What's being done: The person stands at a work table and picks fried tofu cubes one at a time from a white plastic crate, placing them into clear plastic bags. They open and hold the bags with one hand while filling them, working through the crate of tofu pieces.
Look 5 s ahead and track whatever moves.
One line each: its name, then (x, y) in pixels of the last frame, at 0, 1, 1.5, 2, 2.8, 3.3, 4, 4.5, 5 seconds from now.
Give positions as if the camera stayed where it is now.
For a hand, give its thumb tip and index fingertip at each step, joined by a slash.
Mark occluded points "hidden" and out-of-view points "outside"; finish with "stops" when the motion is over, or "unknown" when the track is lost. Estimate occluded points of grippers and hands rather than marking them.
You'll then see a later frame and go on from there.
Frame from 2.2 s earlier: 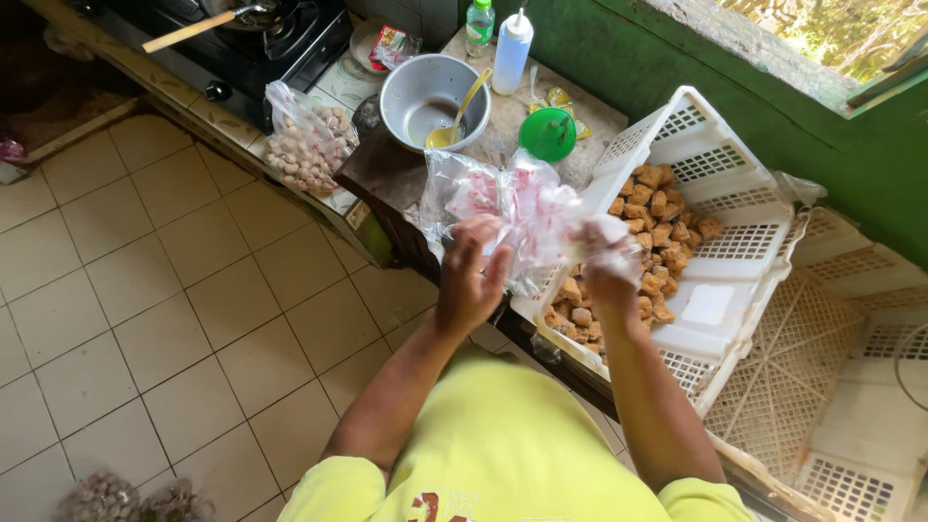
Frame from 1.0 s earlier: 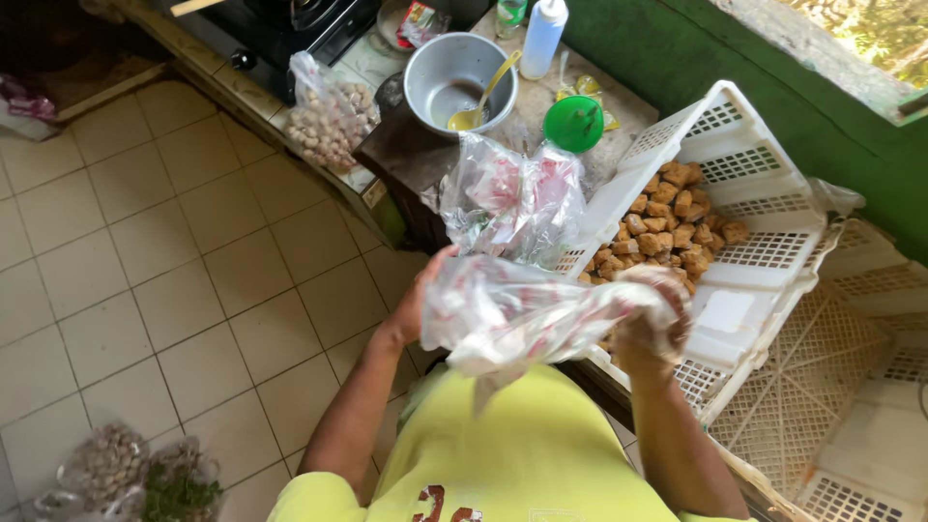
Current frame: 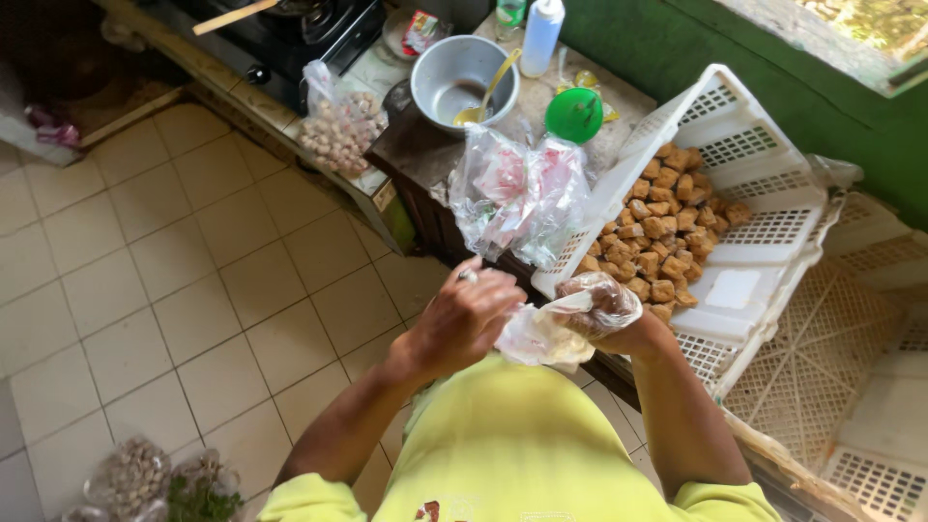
clear plastic bag with red print: (539, 334) (510, 333) (491, 334) (458, 379) (517, 329) (458, 340) (424, 365) (457, 352) (471, 281)
clear plastic bag: hidden hidden (832, 241) (784, 144) (810, 129) stops
left hand: (510, 320)/(520, 294) (497, 348)/(496, 338) (381, 314)/(379, 317) (383, 363)/(385, 368) (455, 360)/(477, 356) (405, 380)/(374, 344) (409, 365)/(405, 356) (437, 356)/(444, 354) (547, 235)/(541, 232)
right hand: (558, 314)/(562, 305) (545, 349)/(543, 332) outside (798, 168)/(797, 172) (695, 284)/(711, 263) (516, 311)/(506, 292) (603, 338)/(608, 325) (683, 275)/(684, 258) (648, 245)/(644, 225)

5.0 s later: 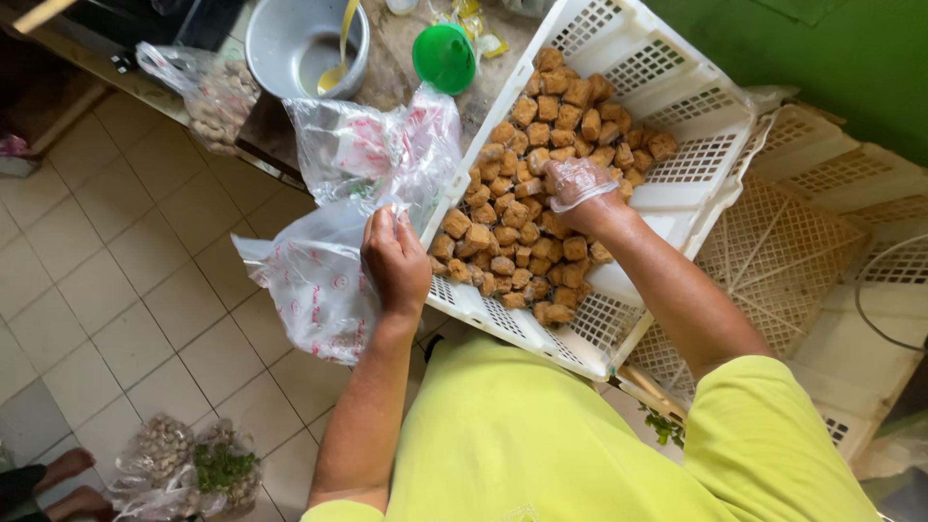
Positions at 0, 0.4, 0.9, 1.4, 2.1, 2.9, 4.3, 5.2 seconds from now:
right hand: (555, 193)/(550, 169) (540, 141)/(545, 123) (537, 196)/(517, 178) (534, 126)/(536, 93) (500, 214)/(496, 193) (505, 229)/(503, 208) (549, 231)/(558, 222) (576, 259)/(579, 243)

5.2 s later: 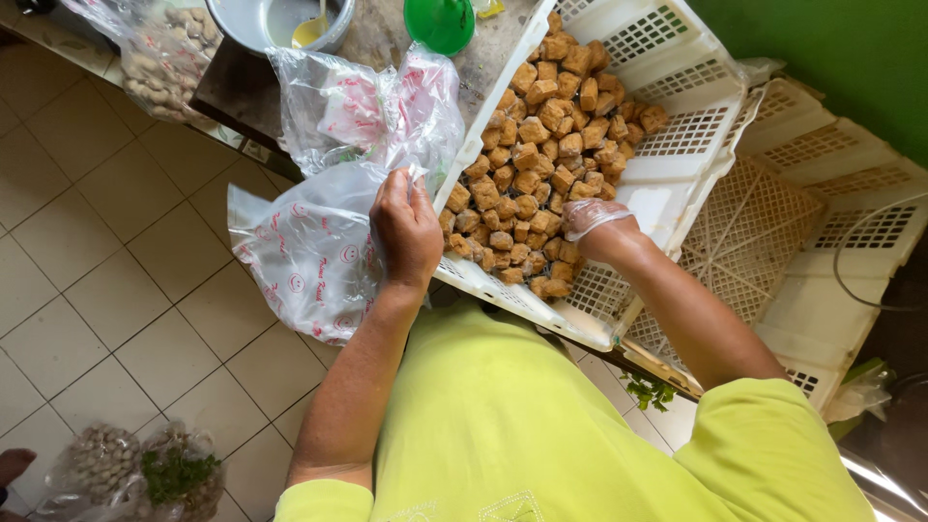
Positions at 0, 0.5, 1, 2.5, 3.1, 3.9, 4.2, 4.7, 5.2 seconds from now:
right hand: (568, 231)/(569, 215) (590, 188)/(585, 181) (576, 191)/(574, 174) (579, 214)/(580, 200) (551, 139)/(564, 122) (543, 105)/(522, 87) (558, 58)/(551, 47) (525, 115)/(522, 88) (569, 92)/(571, 80)

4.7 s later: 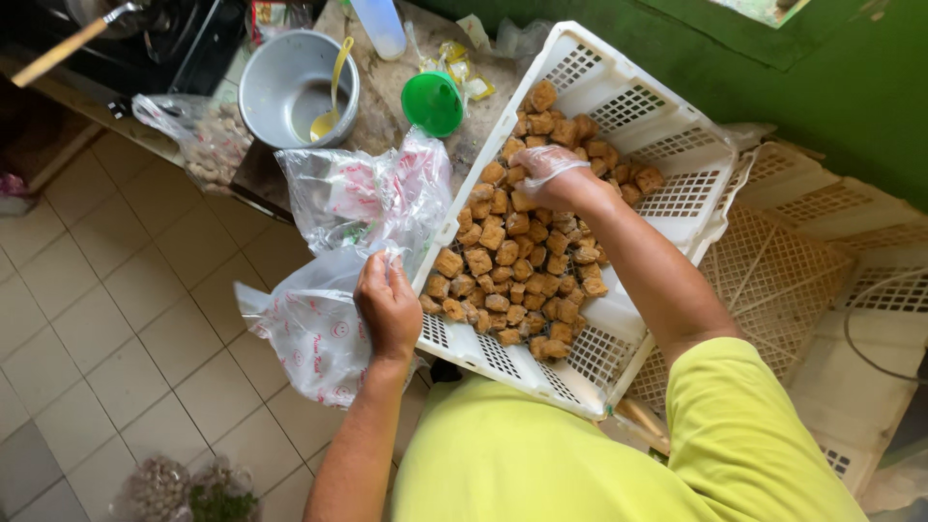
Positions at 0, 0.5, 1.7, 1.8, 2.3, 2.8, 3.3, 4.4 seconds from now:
clear plastic bag with red print: (310, 328) (312, 317) (311, 314) (310, 316) (306, 317) (306, 313) (310, 317) (329, 313)
white plastic crate of fried tofu: (568, 222) (568, 222) (568, 222) (568, 222) (568, 222) (568, 222) (568, 222) (538, 256)
left hand: (394, 258)/(392, 252) (409, 256)/(409, 248) (413, 260)/(412, 251) (410, 260)/(408, 251) (403, 260)/(402, 254) (405, 258)/(403, 253) (402, 257)/(400, 252) (397, 249)/(385, 227)
right hand: (518, 186)/(516, 160) (555, 167)/(556, 156) (560, 261)/(563, 253) (558, 238)/(557, 219) (565, 320)/(557, 303) (656, 272)/(659, 259) (591, 270)/(568, 256) (500, 502)/(513, 506)

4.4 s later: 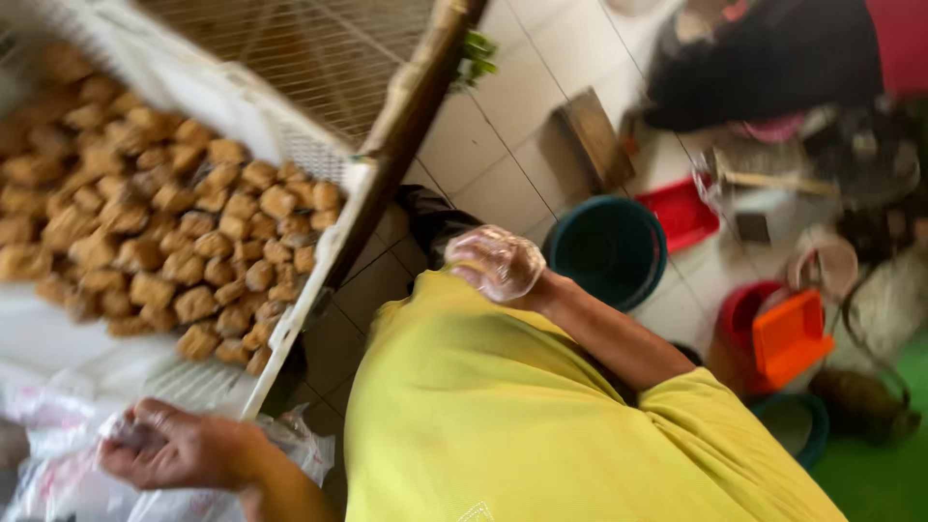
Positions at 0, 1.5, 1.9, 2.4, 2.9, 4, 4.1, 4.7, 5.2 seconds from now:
clear plastic bag with red print: (239, 479) outside outside outside outside outside outside outside outside
white plastic crate of fried tofu: (174, 218) (85, 200) (60, 194) (61, 204) (63, 201) (68, 178) (72, 173) (95, 157) (64, 186)
left hand: (143, 409)/(108, 428) (150, 381)/(92, 402) (133, 383)/(79, 411) (133, 389)/(85, 415) (135, 386)/(87, 416) (142, 358)/(135, 363) (139, 357)/(135, 356) (120, 372)/(120, 368) (122, 374)/(121, 386)
right hand: (457, 272)/(457, 261) (394, 34)/(394, 13) (55, 88)/(12, 87) (17, 80)/(19, 73) (142, 144)/(118, 156) (304, 129)/(289, 118) (303, 124)/(289, 106) (284, 121)/(272, 99) (98, 224)/(43, 199)

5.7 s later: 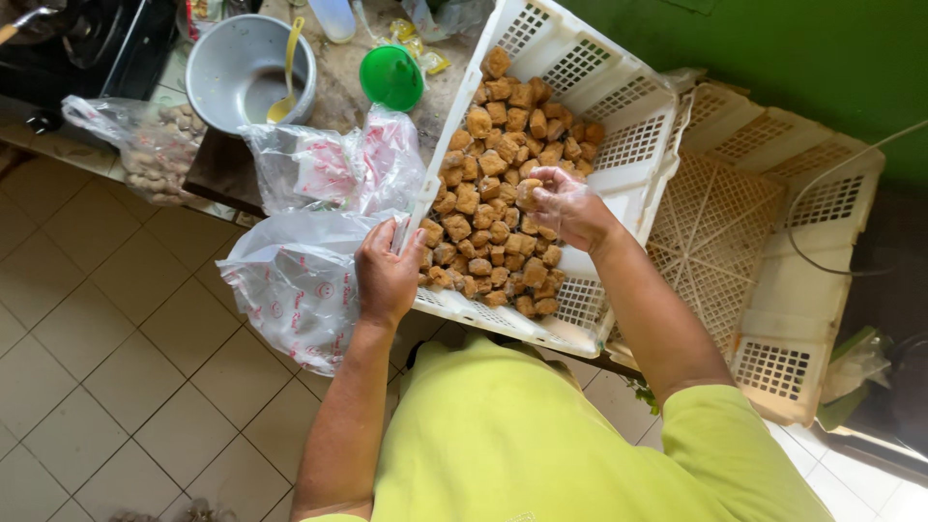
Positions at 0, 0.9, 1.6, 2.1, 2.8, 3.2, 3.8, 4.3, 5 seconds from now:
fried tofu cube: hidden hidden hidden hidden hidden (543, 229) (558, 244) hidden hidden
right hand: (533, 185)/(528, 171) (494, 199)/(484, 181) (513, 216)/(511, 196) (490, 199)/(491, 174) (484, 218)/(470, 196) (546, 205)/(526, 218) (572, 241)/(553, 221) (542, 232)/(547, 205) (514, 156)/(505, 132)

